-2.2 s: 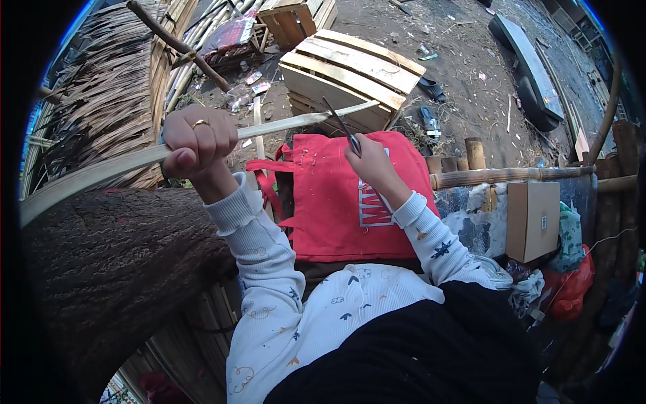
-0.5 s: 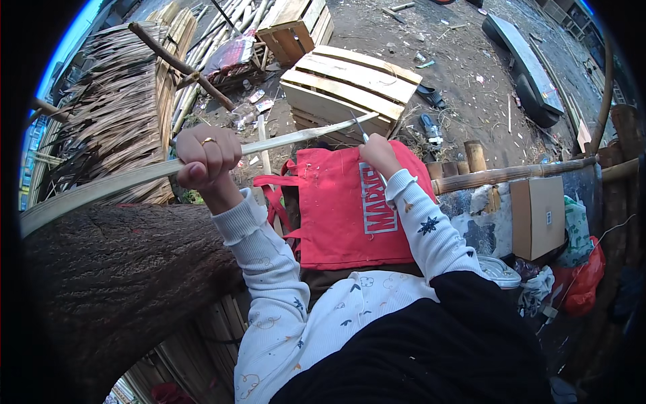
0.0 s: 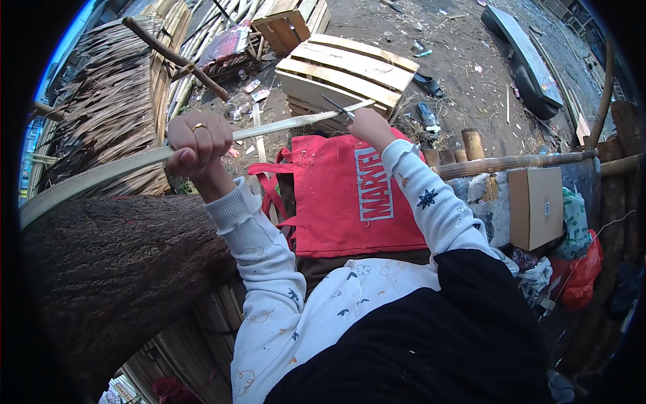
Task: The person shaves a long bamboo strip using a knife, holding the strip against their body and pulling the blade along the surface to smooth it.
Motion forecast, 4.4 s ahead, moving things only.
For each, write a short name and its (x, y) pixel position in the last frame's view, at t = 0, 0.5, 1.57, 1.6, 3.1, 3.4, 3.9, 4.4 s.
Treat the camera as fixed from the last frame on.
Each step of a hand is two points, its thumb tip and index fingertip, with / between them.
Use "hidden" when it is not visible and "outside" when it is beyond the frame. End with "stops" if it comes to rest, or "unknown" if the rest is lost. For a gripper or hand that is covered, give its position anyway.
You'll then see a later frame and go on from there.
knife with metal handle: (349, 114) (333, 115) (361, 119) (355, 121) (354, 116) (360, 118) (348, 131) (358, 121)
right hand: (352, 125)/(357, 121) (342, 118)/(346, 115) (365, 124)/(369, 126) (360, 130)/(366, 130) (358, 122)/(359, 122) (361, 129)/(364, 130) (350, 142)/(356, 143) (363, 128)/(364, 128)

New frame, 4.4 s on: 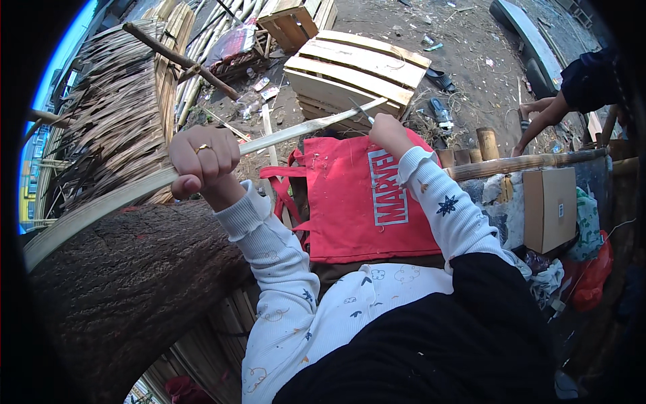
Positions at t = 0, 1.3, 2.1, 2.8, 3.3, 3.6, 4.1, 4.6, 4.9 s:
long pale bamboo strip: (167, 177) (162, 181) (168, 179) (165, 163) (168, 105) (196, 75) (220, 358) (237, 403) (264, 353)
knife with metal handle: (370, 119) (370, 118) (372, 123) (375, 120) (387, 115) (386, 105) (379, 108) (390, 114) (370, 170)
left hand: (192, 182)/(191, 179) (189, 181)/(188, 182) (195, 180)/(194, 181) (194, 159)/(192, 162) (214, 92)/(208, 117) (256, 71)/(230, 111) (246, 360)/(243, 341) outside outside
right hand: (376, 126)/(377, 127) (376, 126)/(379, 125) (376, 129)/(381, 129) (376, 126)/(383, 125) (383, 119)/(389, 124) (379, 111)/(385, 118) (370, 115)/(374, 120) (380, 118)/(387, 124) (358, 177)/(366, 177)

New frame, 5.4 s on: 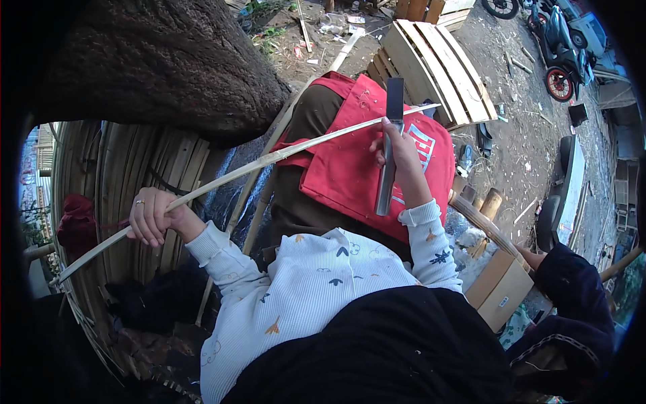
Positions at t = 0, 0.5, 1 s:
long pale bamboo strip: (257, 164) (282, 143) (292, 150)
knife with metal handle: (391, 141) (400, 132) (413, 117)
left hand: (124, 235)/(146, 242) (161, 188)/(179, 167) (260, 175)/(261, 176)
right hand: (387, 117)/(382, 130) (403, 104)/(400, 112) (408, 94)/(407, 102)

